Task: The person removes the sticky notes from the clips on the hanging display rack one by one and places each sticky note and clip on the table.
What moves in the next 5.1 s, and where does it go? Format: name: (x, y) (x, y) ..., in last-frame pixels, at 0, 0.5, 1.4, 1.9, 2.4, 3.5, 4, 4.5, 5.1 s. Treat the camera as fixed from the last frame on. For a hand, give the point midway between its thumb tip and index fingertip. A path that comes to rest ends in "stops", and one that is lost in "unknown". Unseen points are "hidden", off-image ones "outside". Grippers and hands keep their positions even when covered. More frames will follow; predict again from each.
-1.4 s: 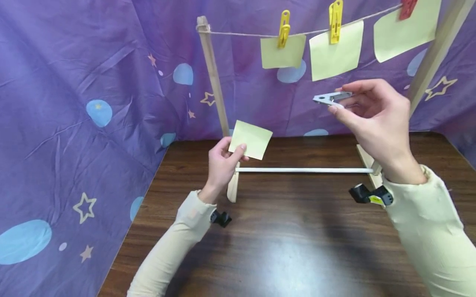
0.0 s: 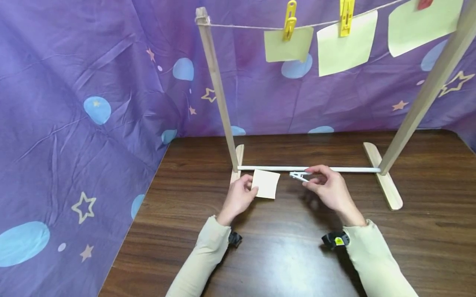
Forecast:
gray plastic clothespin: (300, 176) (289, 181) (286, 191) (300, 189) (315, 186) (344, 186) (350, 187) stops
pale yellow sticky note: (265, 184) (262, 187) (258, 191) (258, 194) (261, 195) (262, 194) (258, 192) stops
left hand: (263, 184) (260, 182) (256, 186) (255, 188) (258, 191) (271, 199) (268, 197) stops
right hand: (309, 176) (299, 184) (296, 194) (311, 191) (325, 189) (353, 187) (359, 188) stops

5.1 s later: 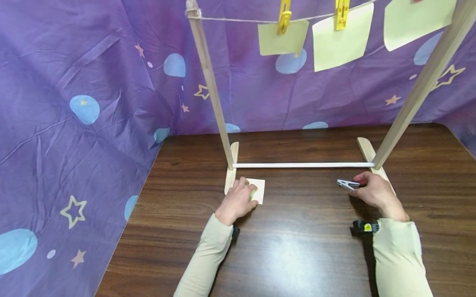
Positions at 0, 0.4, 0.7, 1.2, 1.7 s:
left hand: (263, 194) (263, 190) (261, 179) (257, 132) (260, 77)
right hand: (355, 186) (360, 180) (363, 162) (343, 79) (293, 15)

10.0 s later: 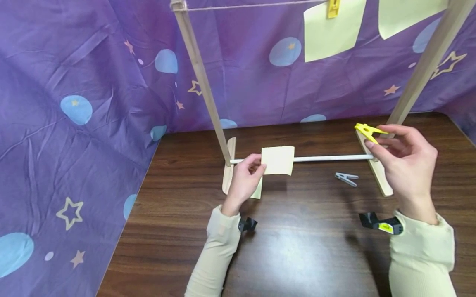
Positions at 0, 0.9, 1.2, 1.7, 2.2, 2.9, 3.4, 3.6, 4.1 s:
yellow plastic clothespin: (369, 132) (360, 139) (355, 141) (344, 149) (332, 160) (323, 170) (319, 175) stops
curled pale yellow sticky note: (277, 160) (280, 180) (281, 183) (282, 185) (281, 185) (283, 186) stops
left hand: (271, 162) (278, 175) (279, 183) (282, 186) (282, 188) (285, 191) (288, 193) stops
right hand: (376, 135) (363, 144) (360, 146) (349, 155) (339, 165) (330, 173) (327, 178) stops

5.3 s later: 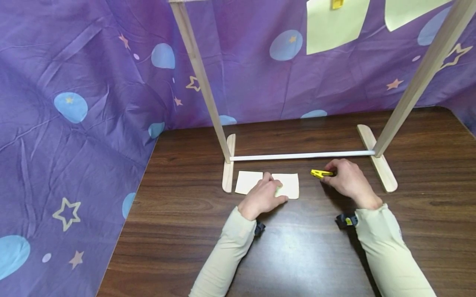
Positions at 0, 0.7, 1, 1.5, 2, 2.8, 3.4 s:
left hand: (290, 190) (290, 187) (288, 184) (285, 175) (281, 164) (283, 132) unknown
right hand: (328, 174) (352, 158) (362, 153) (368, 146) (385, 135) (379, 74) unknown

